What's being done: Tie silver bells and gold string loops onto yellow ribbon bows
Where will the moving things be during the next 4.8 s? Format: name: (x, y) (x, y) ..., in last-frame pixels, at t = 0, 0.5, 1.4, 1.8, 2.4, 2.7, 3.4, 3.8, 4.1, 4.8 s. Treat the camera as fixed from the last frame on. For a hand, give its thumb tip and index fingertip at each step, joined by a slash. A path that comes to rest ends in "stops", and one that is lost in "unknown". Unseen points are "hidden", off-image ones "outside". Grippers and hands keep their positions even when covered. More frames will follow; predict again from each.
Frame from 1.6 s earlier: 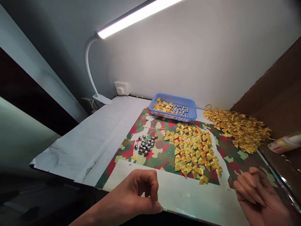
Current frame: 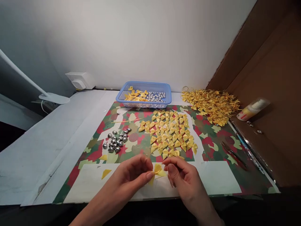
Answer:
yellow ribbon bow: (157, 172) (148, 184) (140, 172) (140, 181) (144, 188) (141, 188) (139, 188) (139, 181) (140, 184) (140, 187)
needle with yellow thread: (161, 178) (156, 178) (144, 180) (148, 179) hidden hidden hidden (146, 185) hidden hidden
left hand: (156, 169)/(152, 175) (147, 186)/(146, 189) (138, 183)/(136, 170) (138, 179)/(138, 180) (141, 183)/(145, 188) (140, 181)/(143, 187) (138, 181)/(141, 186) (139, 179)/(142, 182) (138, 177)/(142, 180) (137, 182)/(141, 188)
right hand: (167, 163)/(160, 168) (153, 173)/(154, 194) (154, 184)/(145, 186) (156, 185)/(146, 190) (152, 184)/(145, 192) (154, 184)/(149, 195) (155, 184)/(149, 193) (155, 186)/(146, 195) (154, 186)/(145, 195) (152, 185)/(146, 195)

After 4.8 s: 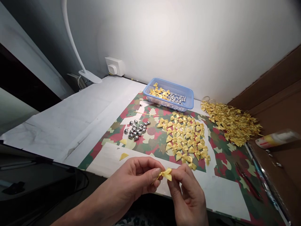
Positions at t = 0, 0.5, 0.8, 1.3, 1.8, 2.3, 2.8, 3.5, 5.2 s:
yellow ribbon bow: (166, 175) (167, 176) (168, 178) (172, 182) (171, 181) (173, 183) (172, 182) (172, 181) (156, 157)
left hand: (167, 169)/(165, 176) (167, 169)/(165, 178) (168, 170)/(166, 182) (171, 179)/(172, 184) (169, 177)/(169, 182) (173, 180)/(172, 187) (172, 180)/(172, 186) (171, 178)/(171, 183) (150, 156)/(154, 157)
right hand: (170, 177)/(165, 184) (169, 178)/(164, 183) (168, 178)/(164, 184) (170, 180)/(167, 188) (170, 180)/(166, 186) (169, 180)/(167, 190) stops

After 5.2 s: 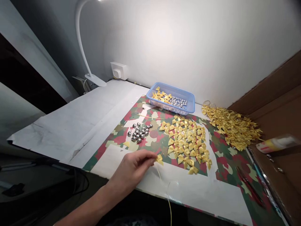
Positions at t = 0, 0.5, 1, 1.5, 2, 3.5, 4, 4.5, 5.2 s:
yellow ribbon bow: (159, 159) (154, 163) (154, 163) (154, 163) (154, 163) (156, 162) (155, 161) (158, 164) (160, 171)
silver bell: hidden hidden hidden (156, 169) (163, 176) (154, 165) (152, 168) (156, 170) (159, 178)
needle with yellow thread: hidden hidden hidden (160, 175) hidden hidden (191, 180) (182, 178) (166, 180)
left hand: (154, 158)/(157, 160) (141, 148)/(147, 150) (142, 140)/(144, 144) (157, 172)/(156, 165) (157, 177)/(168, 177) (154, 163)/(155, 162) (150, 159)/(152, 156) (156, 165)/(154, 167) (160, 170)/(158, 174)

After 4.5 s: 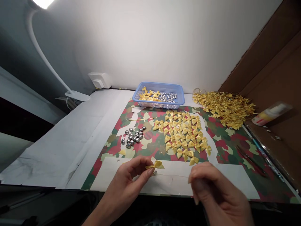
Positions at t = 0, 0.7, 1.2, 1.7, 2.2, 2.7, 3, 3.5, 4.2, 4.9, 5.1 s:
yellow ribbon bow: (156, 166) (156, 174) (157, 175) (158, 175) (158, 175) (159, 177) (160, 178) (163, 182) (163, 193) stops
silver bell: (155, 172) (156, 182) (157, 184) (158, 184) (161, 182) (161, 181) hidden hidden hidden (160, 214) (155, 208)
needle with yellow thread: (176, 176) (163, 181) hidden hidden hidden hidden hidden hidden hidden (177, 161) (182, 157)
left hand: (153, 168)/(152, 170) (155, 174)/(154, 178) (157, 176)/(156, 178) (159, 177)/(157, 178) (159, 177)/(158, 177) (154, 181)/(157, 177) (151, 183)/(157, 182) (154, 184)/(161, 188) (156, 189)/(160, 203) (161, 188)/(159, 196) (160, 187)/(158, 197)
right hand: (195, 176)/(191, 183) (176, 186)/(164, 183) (177, 187)/(166, 181) (177, 186)/(166, 182) (176, 188)/(166, 182) (173, 184)/(164, 186) (172, 184)/(163, 189) (166, 182)/(165, 185) (161, 182)/(164, 191) (190, 127)/(196, 130) (205, 121)/(210, 126)

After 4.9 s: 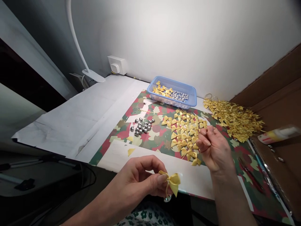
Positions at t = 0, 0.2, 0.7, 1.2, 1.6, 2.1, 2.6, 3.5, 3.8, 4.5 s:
yellow ribbon bow: (171, 181) (170, 181) (170, 173) (170, 172) (169, 168) (169, 168) (170, 171) (169, 180) (170, 191) (171, 174)
silver bell: (167, 198) (162, 192) (169, 178) (168, 181) (170, 176) (172, 176) (167, 179) (165, 182) (165, 192) (170, 179)
needle with yellow thread: (184, 156) (188, 154) (180, 170) (180, 180) (180, 179) (180, 177) (181, 176) (183, 170) (194, 156) hidden
left hand: (171, 174)/(168, 182) (170, 174)/(166, 182) (167, 170)/(167, 179) (170, 170)/(167, 179) (171, 168)/(169, 178) (167, 169)/(167, 176) (168, 167)/(166, 177) (172, 184)/(172, 179) (175, 198)/(174, 193) (175, 183)/(175, 171)
right hand: (206, 126)/(207, 132) (220, 124)/(220, 130) (189, 168)/(182, 171) (188, 186)/(184, 188) (169, 180)/(170, 176) (178, 171)/(169, 185) (181, 179)/(181, 181) (197, 152)/(188, 150) (227, 122)/(235, 114) (182, 174)/(173, 181)

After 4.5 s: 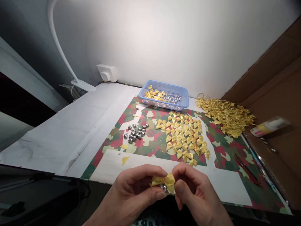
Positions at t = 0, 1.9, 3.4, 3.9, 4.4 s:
yellow ribbon bow: (165, 182) (158, 160) hidden hidden (161, 156)
silver bell: (164, 188) hidden hidden hidden (160, 160)
gold string: (145, 117) (145, 117) (145, 117) (150, 126) (158, 142)
left hand: (169, 191)/(168, 178) (156, 163)/(155, 167) (134, 111)/(137, 115) (148, 111)/(144, 114) (166, 136)/(158, 133)
right hand: (175, 181)/(169, 188) (230, 161)/(230, 158) unknown

